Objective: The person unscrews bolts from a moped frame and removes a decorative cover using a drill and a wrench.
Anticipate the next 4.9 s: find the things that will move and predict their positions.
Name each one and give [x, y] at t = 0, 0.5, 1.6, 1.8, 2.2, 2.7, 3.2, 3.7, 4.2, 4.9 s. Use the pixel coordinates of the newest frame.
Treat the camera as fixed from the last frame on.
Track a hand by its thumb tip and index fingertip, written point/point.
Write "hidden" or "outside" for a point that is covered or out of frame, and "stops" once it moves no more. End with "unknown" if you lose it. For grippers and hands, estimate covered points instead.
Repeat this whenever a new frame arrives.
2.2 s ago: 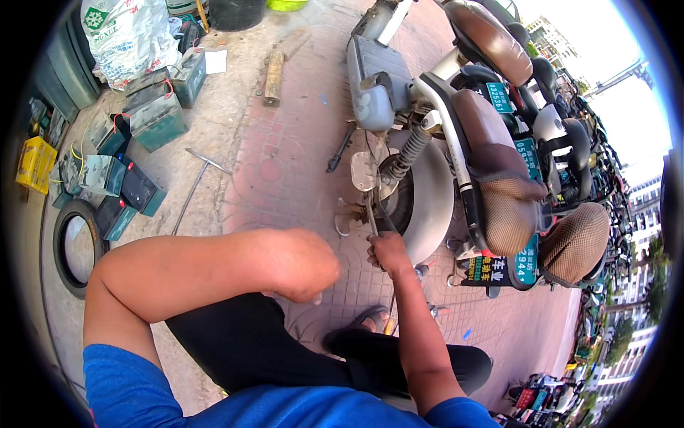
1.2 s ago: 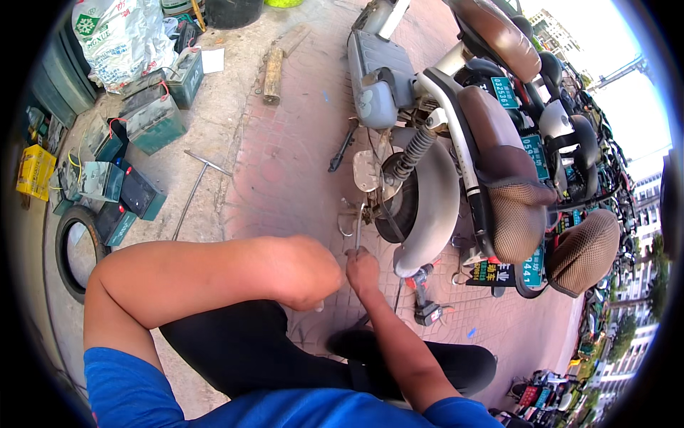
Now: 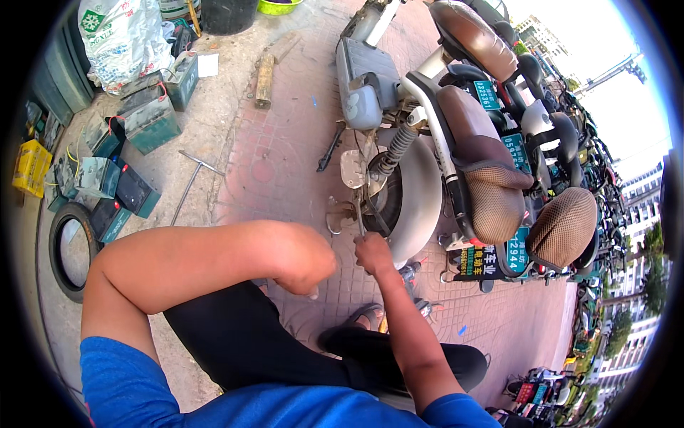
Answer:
silver combination wrench: [361, 228] [366, 219] [375, 229] [375, 214] [372, 210] [329, 220] [364, 225] [369, 217] [337, 217] [368, 225]
right hand: [356, 244]/[361, 245] [365, 235]/[372, 239] [375, 247]/[378, 240] [379, 222]/[382, 232] [373, 220]/[377, 223] [316, 222]/[314, 232] [360, 231]/[364, 239] [369, 220]/[374, 229] [322, 219]/[323, 227] [366, 237]/[368, 238]

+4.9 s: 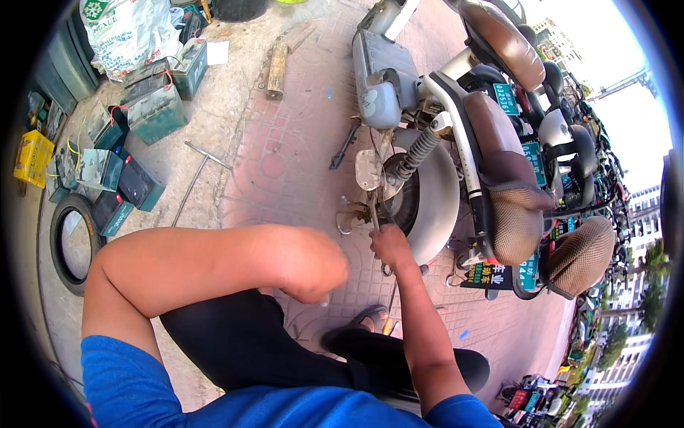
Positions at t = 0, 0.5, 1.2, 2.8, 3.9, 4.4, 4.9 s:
silver combination wrench: [377, 228] [387, 212] [333, 225] [374, 227] [331, 201] [364, 231] [380, 213]
left hand: [316, 303]/[321, 280] [306, 304]/[310, 280] [306, 302]/[311, 277] [310, 302]/[312, 278] [309, 303]/[316, 280] [310, 304]/[316, 281] [305, 300]/[307, 276]
right hand: [374, 240]/[377, 241] [389, 218]/[390, 225] [327, 226]/[331, 235] [372, 231]/[374, 239] [328, 200]/[320, 203] [360, 235]/[365, 242] [374, 226]/[378, 227]

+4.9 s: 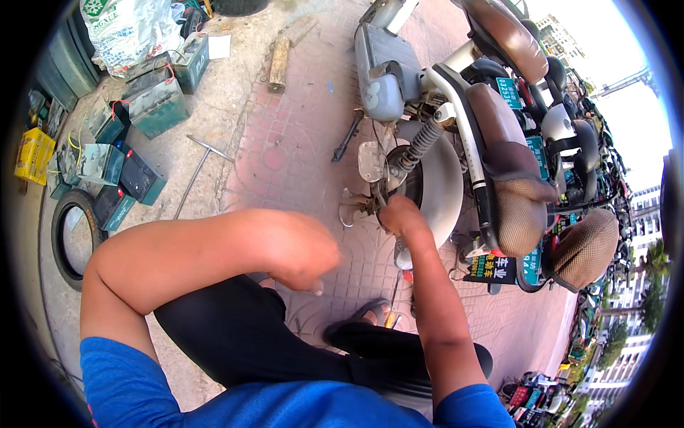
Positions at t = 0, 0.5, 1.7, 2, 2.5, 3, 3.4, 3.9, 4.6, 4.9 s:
silver combination wrench: [386, 207] [345, 206] [390, 199] [353, 218] [338, 226] [394, 214] [385, 206] [345, 214] [398, 214] [404, 199]
left hand: [311, 292]/[313, 267] [320, 295]/[327, 270] [313, 290]/[315, 266] [313, 292]/[318, 267] [316, 294]/[320, 268] [319, 291]/[317, 267] [312, 286]/[311, 262] [324, 291]/[327, 267] [321, 288]/[321, 266] [314, 287]/[313, 263]
right hand: [380, 219]/[384, 220] [337, 207]/[336, 213] [389, 213]/[386, 217] [341, 228]/[346, 230] [333, 232]/[338, 239] [397, 217]/[400, 224] [388, 219]/[392, 219] [334, 219]/[337, 224] [401, 220]/[403, 222] [414, 198]/[413, 195]

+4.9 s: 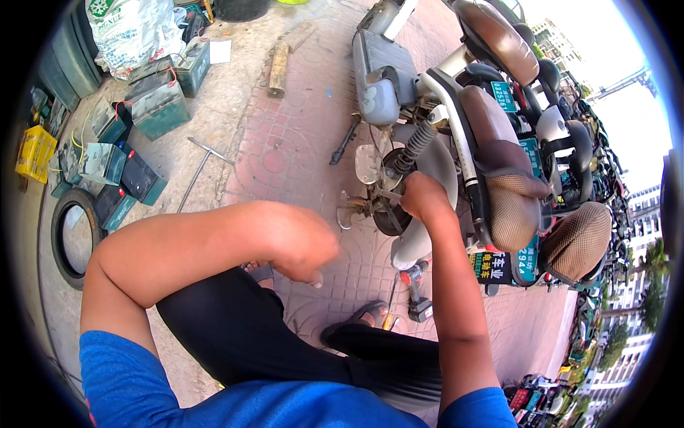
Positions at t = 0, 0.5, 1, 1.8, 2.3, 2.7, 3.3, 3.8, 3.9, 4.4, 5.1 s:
silver combination wrench: [401, 199] [390, 206] [392, 209] [358, 224] [347, 227] [348, 230] [388, 213] [372, 228] [373, 226] [383, 224] [392, 216]
left hand: [312, 281]/[311, 259] [313, 280]/[315, 256] [308, 281]/[311, 259] [307, 282]/[325, 257] [302, 281]/[317, 254] [303, 279]/[319, 253] [305, 277]/[313, 253] [295, 288]/[305, 263] [298, 285]/[310, 260] [292, 278]/[300, 254] [295, 276]/[306, 250]
right hand: [410, 198]/[409, 195] [398, 213]/[397, 214] [395, 217]/[396, 217] [349, 236]/[346, 239] [334, 233]/[327, 248] [340, 241]/[330, 251] [382, 233]/[385, 234] [364, 241]/[366, 247] [366, 239]/[366, 245] [389, 242]/[382, 245] [396, 226]/[396, 228]

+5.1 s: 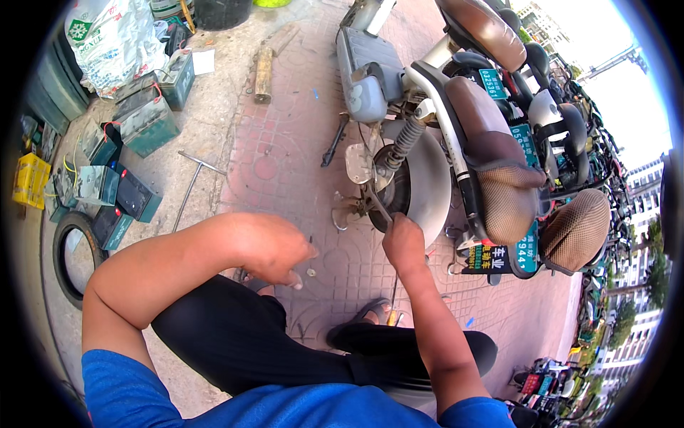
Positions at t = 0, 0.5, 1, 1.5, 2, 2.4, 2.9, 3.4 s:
silver combination wrench: [386, 216] [383, 215] [378, 218] [368, 221] [366, 223] [359, 231] [418, 288] [416, 289]
left hand: [291, 285]/[301, 258] [313, 281]/[323, 256] [311, 281]/[316, 258] [297, 291]/[306, 266] [296, 284]/[306, 262] [315, 284]/[319, 259] [316, 281]/[315, 255] [324, 287]/[320, 268]
right hand: [392, 224]/[393, 226] [382, 240]/[385, 236] [374, 234]/[376, 237] [363, 236]/[366, 239] [360, 239]/[363, 242] [358, 255]/[361, 259] [429, 285]/[433, 285] [625, 186]/[605, 172]

